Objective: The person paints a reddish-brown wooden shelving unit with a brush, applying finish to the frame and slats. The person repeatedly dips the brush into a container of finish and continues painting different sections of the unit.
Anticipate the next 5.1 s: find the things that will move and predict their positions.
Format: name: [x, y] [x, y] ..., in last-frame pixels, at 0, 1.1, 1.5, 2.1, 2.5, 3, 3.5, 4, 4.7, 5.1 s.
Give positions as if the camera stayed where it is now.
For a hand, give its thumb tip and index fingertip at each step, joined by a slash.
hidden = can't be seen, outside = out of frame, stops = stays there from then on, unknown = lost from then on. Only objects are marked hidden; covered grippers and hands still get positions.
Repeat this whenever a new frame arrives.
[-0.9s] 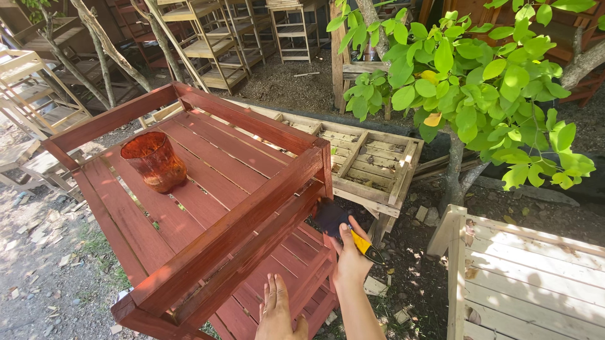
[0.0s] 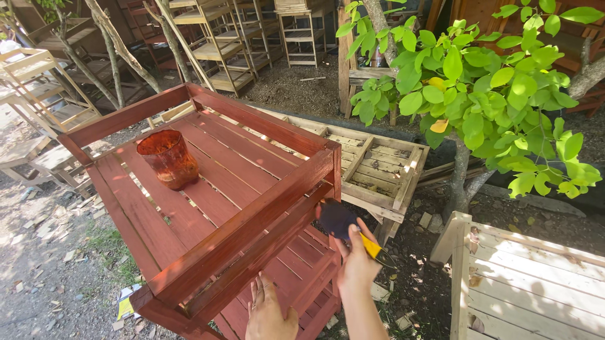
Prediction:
paintbrush with yellow and black handle: [353, 231] [346, 241] [294, 295] [310, 280] [336, 284] [267, 195] [228, 119] [214, 114] [225, 139] [226, 134]
left hand: [288, 310]/[257, 273] [280, 327]/[254, 288] [269, 333]/[254, 300] [279, 336]/[270, 302] [243, 331]/[248, 288] [203, 250]/[190, 203] [187, 185]/[176, 158] [166, 157]/[165, 122] [191, 147]/[197, 117] [197, 156]/[204, 125]
right hand: [354, 229]/[359, 221] [347, 236]/[351, 229] [291, 287]/[296, 275] [305, 274]/[312, 261] [328, 276]/[345, 260] [254, 185]/[266, 173] [223, 112]/[226, 109] [204, 113]/[214, 114] [213, 147]/[236, 140] [218, 136]/[230, 138]

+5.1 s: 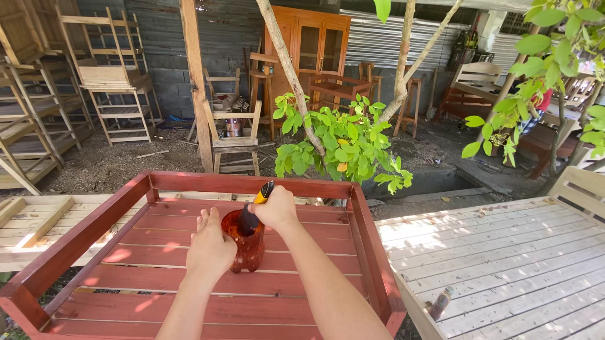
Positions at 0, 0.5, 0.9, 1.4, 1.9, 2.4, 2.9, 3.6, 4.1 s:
paintbrush with yellow and black handle: [256, 205] [269, 195] [345, 212] [440, 237] [454, 274] [412, 301] [378, 305] [369, 262] [379, 322]
left hand: [221, 239]/[210, 207] [238, 236]/[217, 206] [276, 242]/[257, 210] [374, 253]/[349, 212] outside/[402, 304] outside outside outside/[350, 334] outside
right hand: [249, 210]/[259, 208] [268, 191]/[272, 190] [351, 208]/[351, 206] [456, 236]/[448, 236] [469, 270]/[455, 269] [416, 304]/[411, 292] [384, 307]/[377, 294] [365, 263]/[368, 257] [375, 328]/[376, 317]

